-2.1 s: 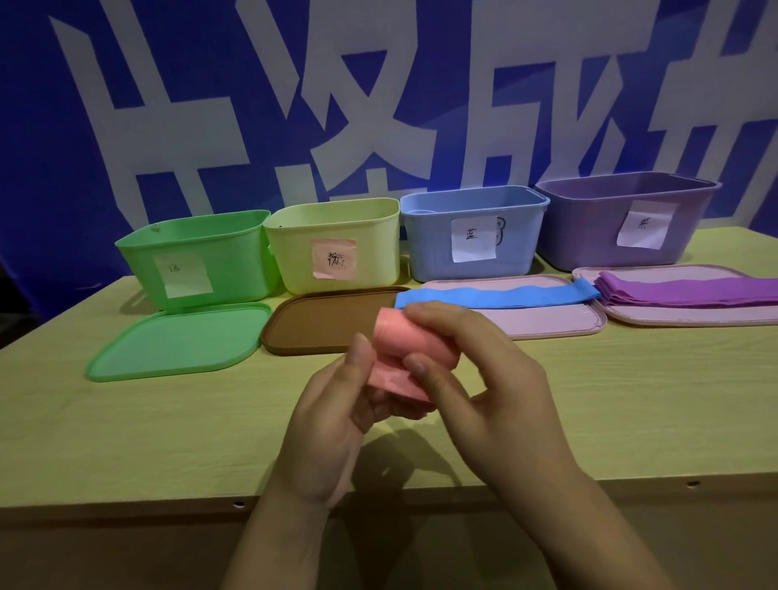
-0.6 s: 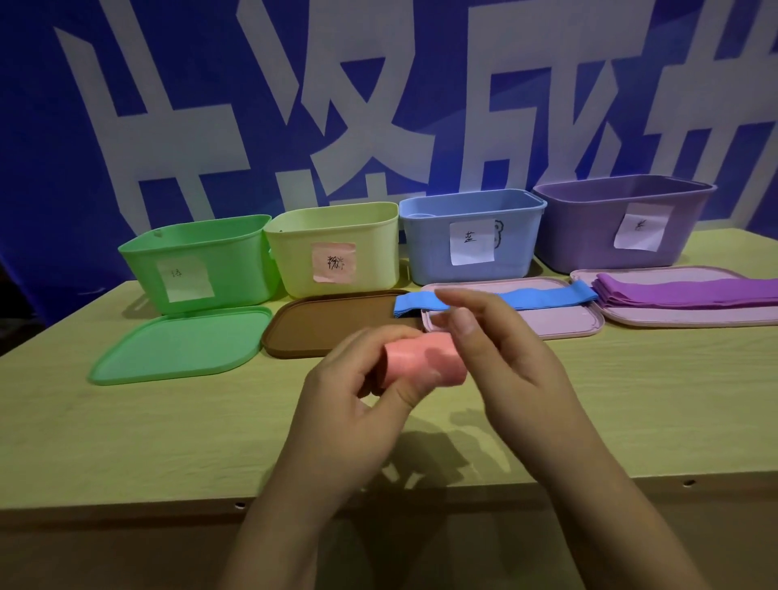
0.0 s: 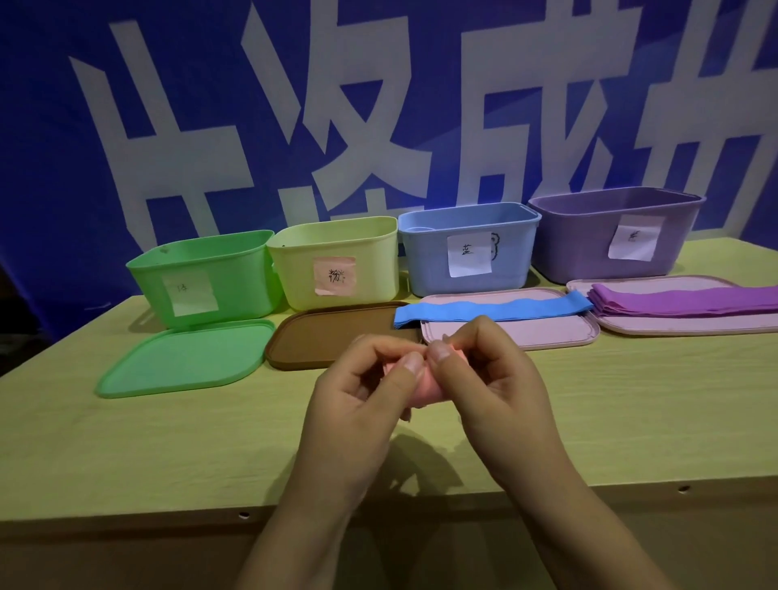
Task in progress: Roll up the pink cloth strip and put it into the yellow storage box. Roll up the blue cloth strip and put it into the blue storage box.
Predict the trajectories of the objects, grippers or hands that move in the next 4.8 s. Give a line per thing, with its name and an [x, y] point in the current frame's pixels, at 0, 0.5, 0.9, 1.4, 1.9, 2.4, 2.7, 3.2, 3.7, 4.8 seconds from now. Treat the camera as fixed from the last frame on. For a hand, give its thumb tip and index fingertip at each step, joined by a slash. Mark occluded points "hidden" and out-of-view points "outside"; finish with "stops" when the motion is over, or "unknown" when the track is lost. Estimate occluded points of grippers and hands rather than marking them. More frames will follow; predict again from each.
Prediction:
pink cloth strip: [423, 380] [408, 316] [366, 268] [338, 157] [359, 242] [366, 269] [366, 266] [362, 245] [362, 245] hidden
blue cloth strip: [494, 310] [494, 310] [494, 310] [494, 310] [494, 310] [494, 310] [494, 310] [494, 310] [494, 310] [508, 227]
left hand: [427, 366]/[436, 358] [421, 333]/[416, 308] [376, 281]/[370, 269] [348, 159]/[345, 168] [371, 244]/[363, 239] [371, 273]/[372, 269] [373, 269]/[373, 267] [358, 222]/[361, 211] [388, 277]/[389, 273] [425, 256]/[414, 231]
right hand: [434, 348]/[438, 368] [417, 300]/[417, 308] [373, 272]/[373, 264] [368, 176]/[375, 168] [383, 211]/[387, 205] [386, 226]/[387, 226] [384, 222]/[386, 227] [391, 201]/[390, 195] [443, 252]/[439, 242] [450, 253]/[460, 246]

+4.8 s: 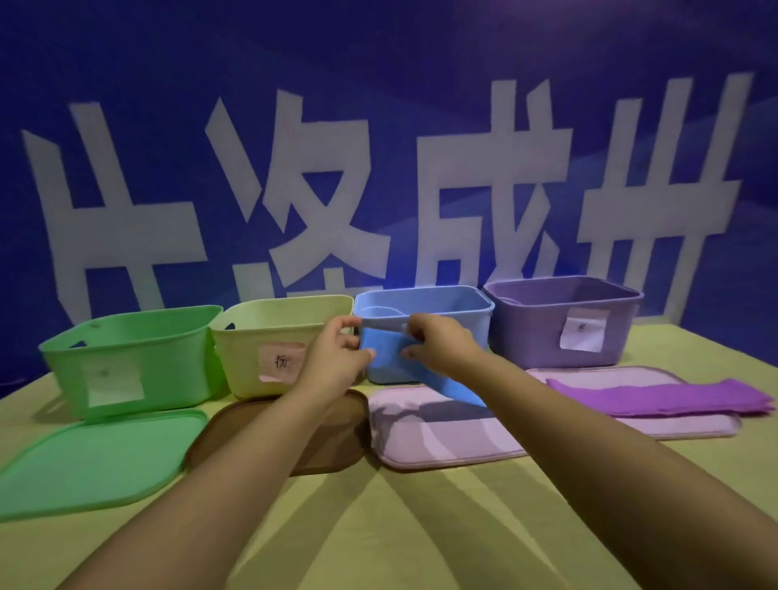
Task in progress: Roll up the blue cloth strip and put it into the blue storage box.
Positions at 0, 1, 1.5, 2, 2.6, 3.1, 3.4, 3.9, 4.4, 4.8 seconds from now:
blue cloth strip: [433, 377] outside outside outside outside outside outside outside outside outside
left hand: [374, 351]/[365, 323] [351, 530]/[316, 440] [325, 587]/[303, 540] outside/[329, 521] [346, 551]/[333, 515] [351, 571]/[340, 504] [355, 572]/[319, 489] [339, 571]/[359, 506] [333, 568]/[357, 511] [337, 531]/[360, 488]
right hand: [402, 347]/[412, 341] [346, 517]/[350, 482] [342, 569]/[329, 522] [362, 534]/[345, 523] [360, 530]/[345, 523] [353, 534]/[342, 502] [372, 573]/[366, 545] [358, 589]/[348, 528] [383, 551]/[365, 534] [378, 540]/[341, 525]

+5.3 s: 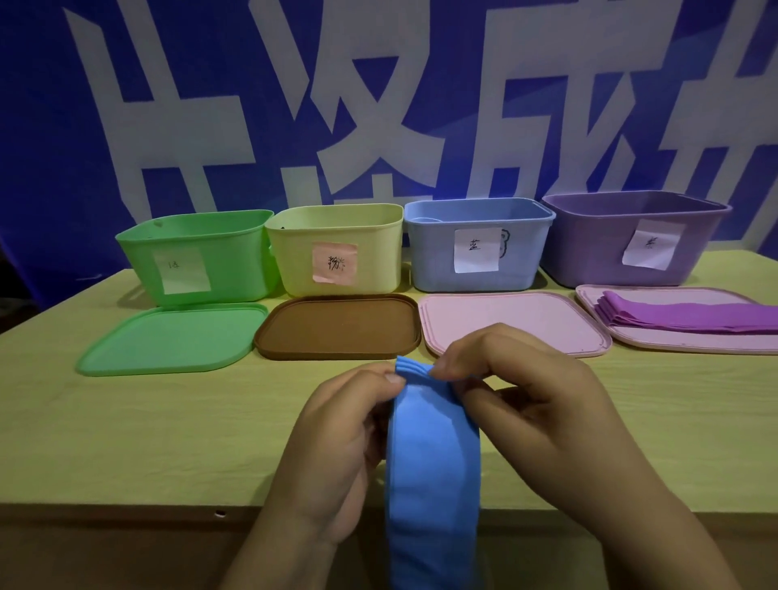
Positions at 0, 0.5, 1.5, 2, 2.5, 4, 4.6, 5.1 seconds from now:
blue cloth strip: [434, 462] [430, 471] [440, 457] [447, 450] [423, 441] [429, 441] [439, 439] [430, 445]
left hand: [426, 402]/[435, 382] [424, 373]/[450, 377] [426, 399]/[441, 357] [447, 390]/[458, 349] [428, 379]/[434, 383] [427, 381]/[445, 367] [440, 404]/[465, 365] [457, 400]/[455, 363]
right hand: [467, 385]/[431, 378] [448, 390]/[423, 383] [457, 380]/[434, 359] [462, 373]/[441, 365] [433, 378]/[431, 358] [443, 385]/[407, 356] [450, 365]/[427, 324] [440, 377]/[416, 349]

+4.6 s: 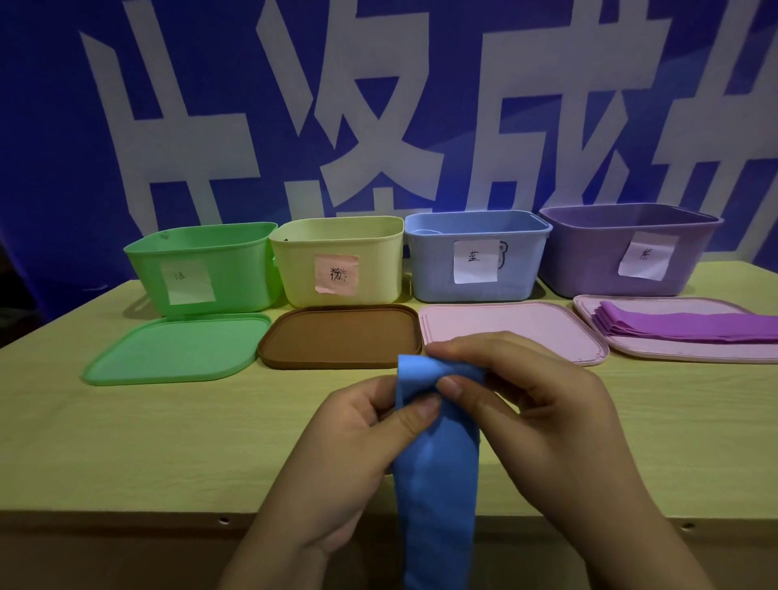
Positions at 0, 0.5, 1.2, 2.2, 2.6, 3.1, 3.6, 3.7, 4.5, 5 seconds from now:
blue cloth strip: [439, 444] [429, 449] [421, 448] [429, 429] [425, 435] [418, 429] [423, 425] [426, 420] [424, 423] [418, 424]
left hand: [440, 410]/[463, 373] [454, 405]/[454, 371] [418, 417]/[412, 360] [448, 390]/[455, 358] [423, 390]/[445, 376] [427, 372]/[413, 334] [420, 397]/[393, 306] [425, 388]/[402, 313] [436, 399]/[443, 365] [429, 389]/[437, 367]
right hand: [449, 373]/[427, 333] [440, 384]/[417, 358] [418, 403]/[408, 372] [456, 384]/[433, 338] [430, 392]/[413, 349] [435, 384]/[404, 338] [439, 381]/[420, 339] [454, 375]/[430, 328] [444, 376]/[433, 333] [427, 394]/[413, 357]

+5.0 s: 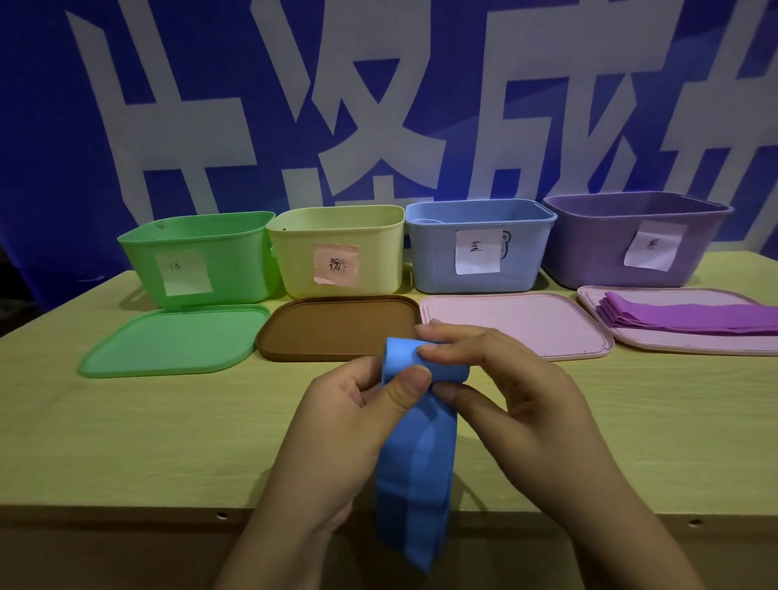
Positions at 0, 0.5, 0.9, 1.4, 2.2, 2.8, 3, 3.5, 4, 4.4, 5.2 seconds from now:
blue cloth strip: [421, 420] [422, 426] [427, 413] [443, 392] [433, 391] [437, 382] [434, 385] [449, 377] [453, 371] [438, 379] [439, 386]
left hand: [432, 383]/[440, 360] [443, 415]/[422, 339] [439, 408]/[455, 358] [459, 391]/[469, 351] [459, 373]/[454, 344] [446, 421]/[426, 319] [422, 378]/[434, 330] [431, 381]/[454, 351] [474, 398]/[475, 371] [447, 374]/[455, 358] [467, 411]/[450, 358]
right hand: [430, 388]/[415, 350] [450, 373]/[427, 354] [473, 371]/[436, 333] [465, 373]/[453, 327] [448, 380]/[436, 330] [466, 365]/[441, 330] [466, 358]/[444, 320] [494, 350]/[459, 320] [468, 347]/[470, 311] [446, 358]/[446, 328] [453, 364]/[437, 337]

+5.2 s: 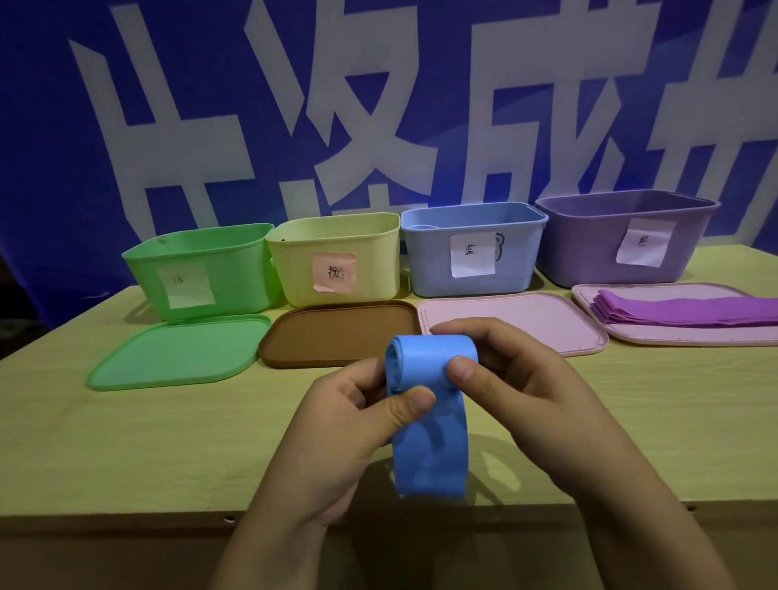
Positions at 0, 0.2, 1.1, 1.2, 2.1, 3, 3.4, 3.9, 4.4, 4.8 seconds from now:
blue cloth strip: [432, 383] [432, 380] [452, 362] [450, 362] [421, 368] [441, 351] [431, 352] [426, 366] [437, 357] [434, 365]
left hand: [458, 405]/[442, 356] [435, 401]/[434, 350] [454, 409]/[466, 377] [447, 406]/[464, 371] [418, 367]/[433, 352] [450, 388]/[446, 364] [439, 395]/[445, 368] [440, 378]/[438, 357] [427, 380]/[442, 349] [430, 361]/[438, 340]
right hand: [444, 361]/[429, 336] [445, 358]/[437, 330] [472, 355]/[472, 308] [466, 357]/[466, 310] [428, 379]/[424, 315] [464, 339]/[443, 314] [451, 361]/[443, 315] [435, 359]/[421, 324] [447, 372]/[437, 326] [429, 392]/[421, 338]

